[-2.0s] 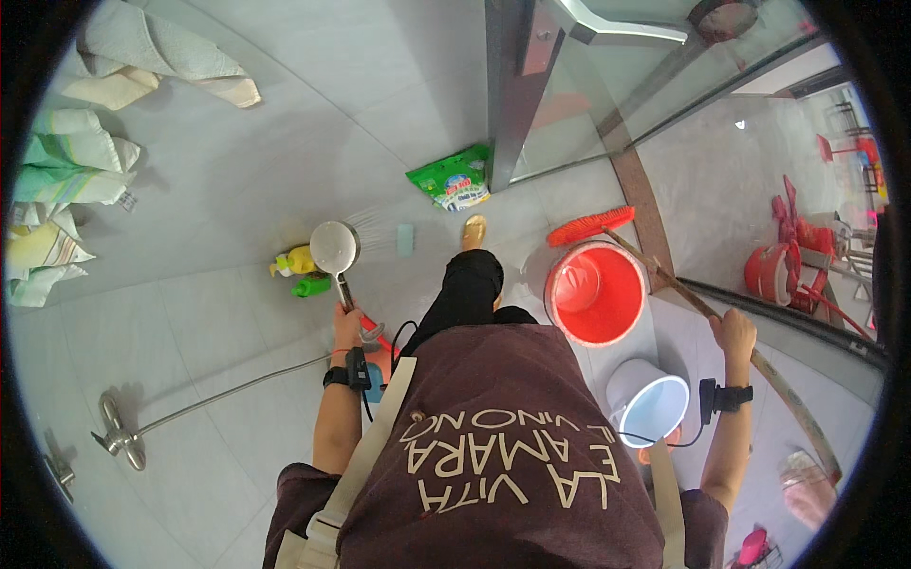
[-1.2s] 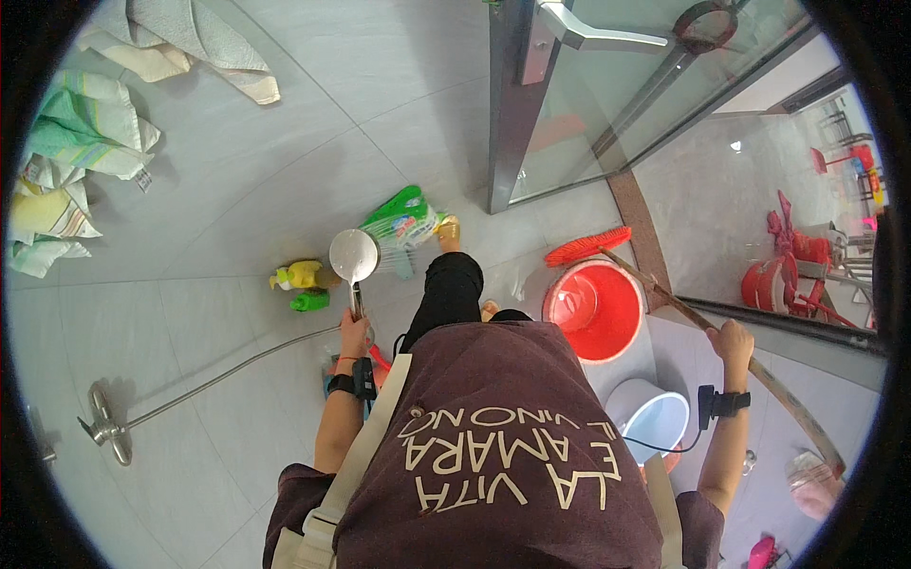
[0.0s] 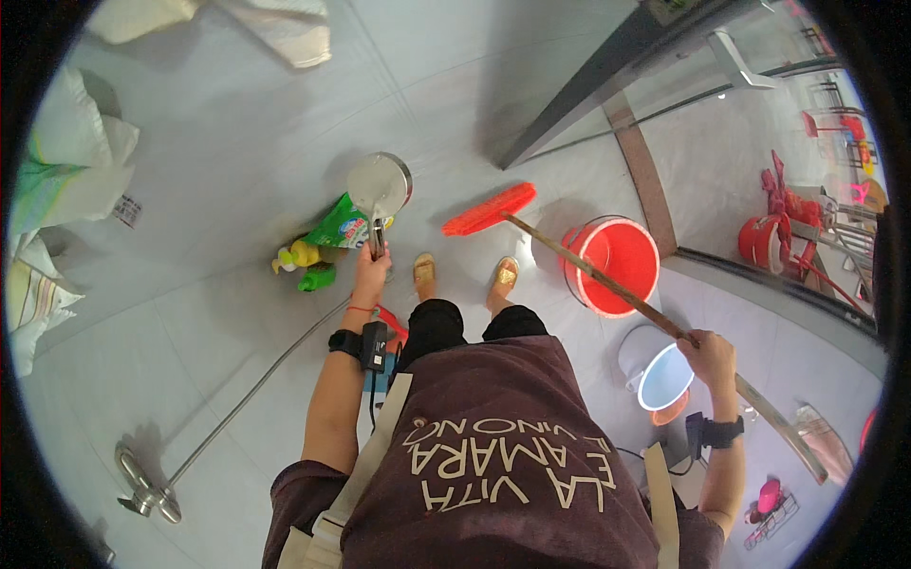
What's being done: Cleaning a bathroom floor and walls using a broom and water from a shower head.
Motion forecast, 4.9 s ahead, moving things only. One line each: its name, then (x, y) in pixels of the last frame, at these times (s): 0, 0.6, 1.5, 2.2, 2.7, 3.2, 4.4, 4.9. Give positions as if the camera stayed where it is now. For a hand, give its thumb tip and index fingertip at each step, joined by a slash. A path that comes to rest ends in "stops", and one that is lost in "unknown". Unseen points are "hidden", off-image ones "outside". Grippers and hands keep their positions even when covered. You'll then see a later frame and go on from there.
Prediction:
chrome shower head: (379, 188) (368, 193) (387, 200) (365, 233) (381, 220) (417, 190) (424, 153) (404, 154)
red broom with wooden handle: (619, 292) (521, 293) (552, 448) (507, 298) (529, 376) (548, 438) (582, 429) (588, 424)
left hand: (387, 255)/(384, 240) (369, 265)/(369, 249) (387, 270)/(385, 260) (370, 305)/(368, 292) (378, 291)/(377, 281) (399, 253)/(398, 245) (386, 215)/(384, 208) (381, 224)/(383, 210)
right hand: (684, 339)/(689, 337) (544, 325)/(549, 322) (559, 508)/(560, 509) (525, 338)/(527, 319) (539, 435)/(547, 418) (551, 500)/(560, 488) (595, 453)/(596, 448) (601, 441)/(602, 439)

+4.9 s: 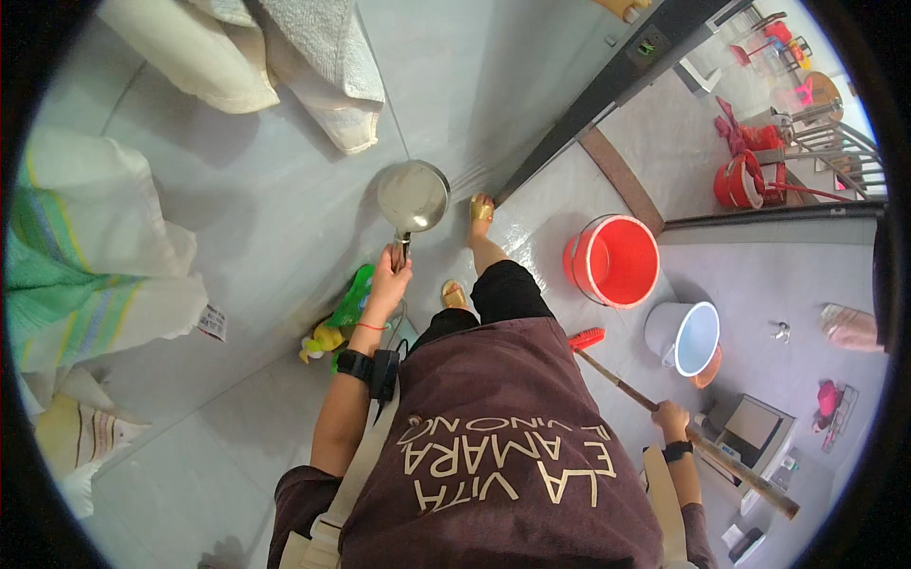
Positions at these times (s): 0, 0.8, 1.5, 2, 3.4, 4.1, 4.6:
chrome shower head: (411, 198) (419, 199) (430, 190) (455, 163) (474, 158) (452, 158) (464, 158)
red broom with wooden handle: (641, 400) (640, 402) (631, 416) (616, 407) (620, 224) (621, 208) (590, 295)
left hand: (405, 267)/(404, 253) (409, 263)/(407, 255) (417, 253)/(417, 243) (436, 227)/(436, 215) (460, 214)/(457, 206) (433, 208)/(429, 201) (443, 209)/(441, 202)
right hand: (658, 410)/(658, 409) (657, 412)/(658, 412) (645, 429)/(645, 429) (632, 436)/(636, 428) (654, 249)/(653, 242) (644, 230)/(644, 226) (615, 346)/(617, 340)

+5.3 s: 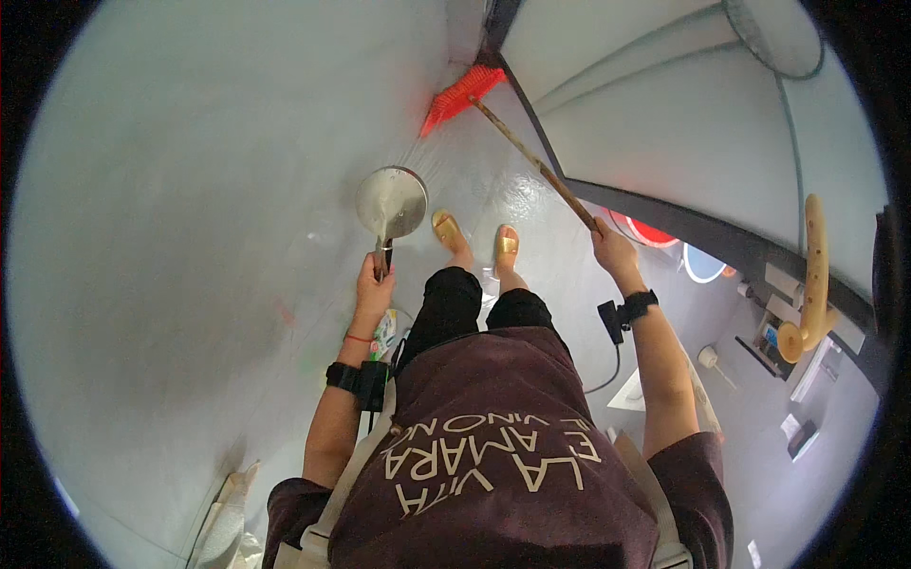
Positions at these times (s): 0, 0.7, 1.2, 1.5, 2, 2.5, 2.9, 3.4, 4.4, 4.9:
chrome shower head: (391, 205) (425, 253) (432, 287) (370, 310) (358, 313) (439, 341) (514, 365) (444, 367) (477, 395) (512, 380)
red broom with wooden handle: (564, 192) (577, 319) (596, 377) (567, 346) (529, 302) (580, 372) (629, 426) (631, 443) (600, 406) (647, 438)
left hand: (392, 267)/(385, 264) (411, 317)/(407, 306) (424, 348)/(421, 333) (394, 360)/(389, 350) (377, 362)/(373, 352) (429, 384)/(428, 377) (480, 398)/(483, 387) (446, 401)/(445, 395) (469, 426)/(469, 421) (497, 415)/(495, 408)
right hand: (595, 231)/(597, 221) (598, 368)/(603, 357) (623, 432)/(626, 428) (595, 378)/(597, 372) (546, 323)/(549, 313) (593, 399)/(596, 391) (636, 465)/(641, 460) (641, 474)/(644, 469) (610, 418)/(610, 409) (653, 465)/(657, 457)

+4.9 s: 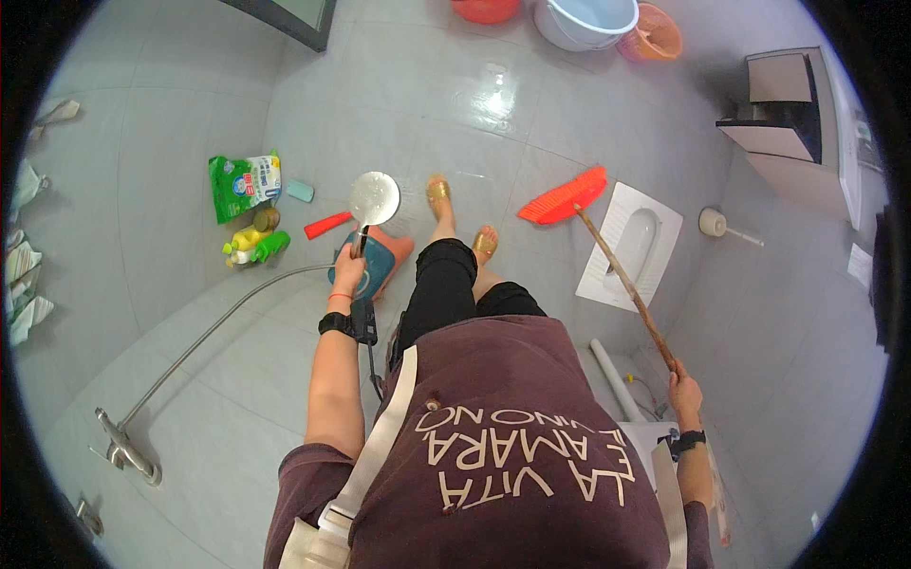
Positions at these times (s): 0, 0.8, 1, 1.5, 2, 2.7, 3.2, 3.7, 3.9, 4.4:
chrome shower head: (373, 201) (362, 207) (365, 206) (362, 195) (364, 181) (362, 186) (362, 167) (302, 122) (276, 107) (240, 59)
red broom with wooden handle: (648, 320) (662, 321) (661, 320) (660, 315) (659, 316) (659, 319) (649, 314) (621, 258) (578, 180) (466, 20)
left hand: (361, 258)/(358, 250) (372, 265)/(369, 253) (372, 264)/(368, 254) (371, 255)/(366, 244) (370, 242)/(364, 229) (367, 244)/(362, 235) (363, 225)/(358, 215) (334, 174)/(326, 163) (317, 144)/(308, 136) (280, 79)/(271, 74)
right hand: (671, 372)/(675, 356) (685, 363)/(686, 357) (686, 360)/(686, 352) (684, 362)/(685, 356) (686, 363)/(685, 358) (683, 362)/(681, 356) (671, 368)/(673, 363) (654, 313)/(654, 309) (626, 228)/(629, 222) (514, 30)/(521, 28)

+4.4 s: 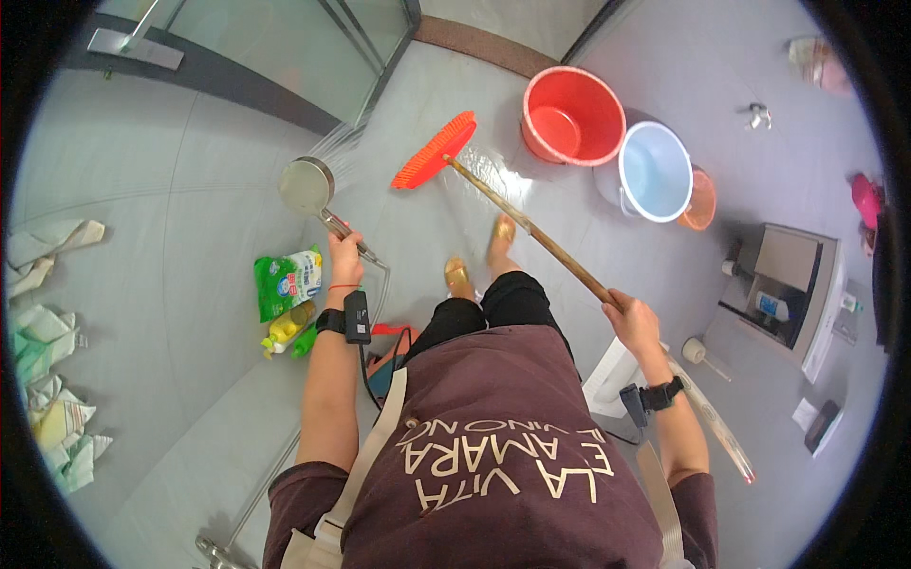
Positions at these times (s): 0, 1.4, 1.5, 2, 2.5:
chrome shower head: (307, 188) (392, 67) (391, 67) (392, 70) (403, 80)
red broom with wooden handle: (569, 263) (535, 156) (534, 160) (543, 122) (522, 171)
left hand: (358, 233)/(345, 219) (382, 114)/(383, 105) (381, 113)/(383, 103) (378, 118)/(383, 107) (384, 130)/(389, 118)
right hand: (608, 303)/(611, 291) (573, 212)/(579, 211) (573, 217)/(582, 216) (566, 169)/(573, 172) (534, 227)/(540, 227)

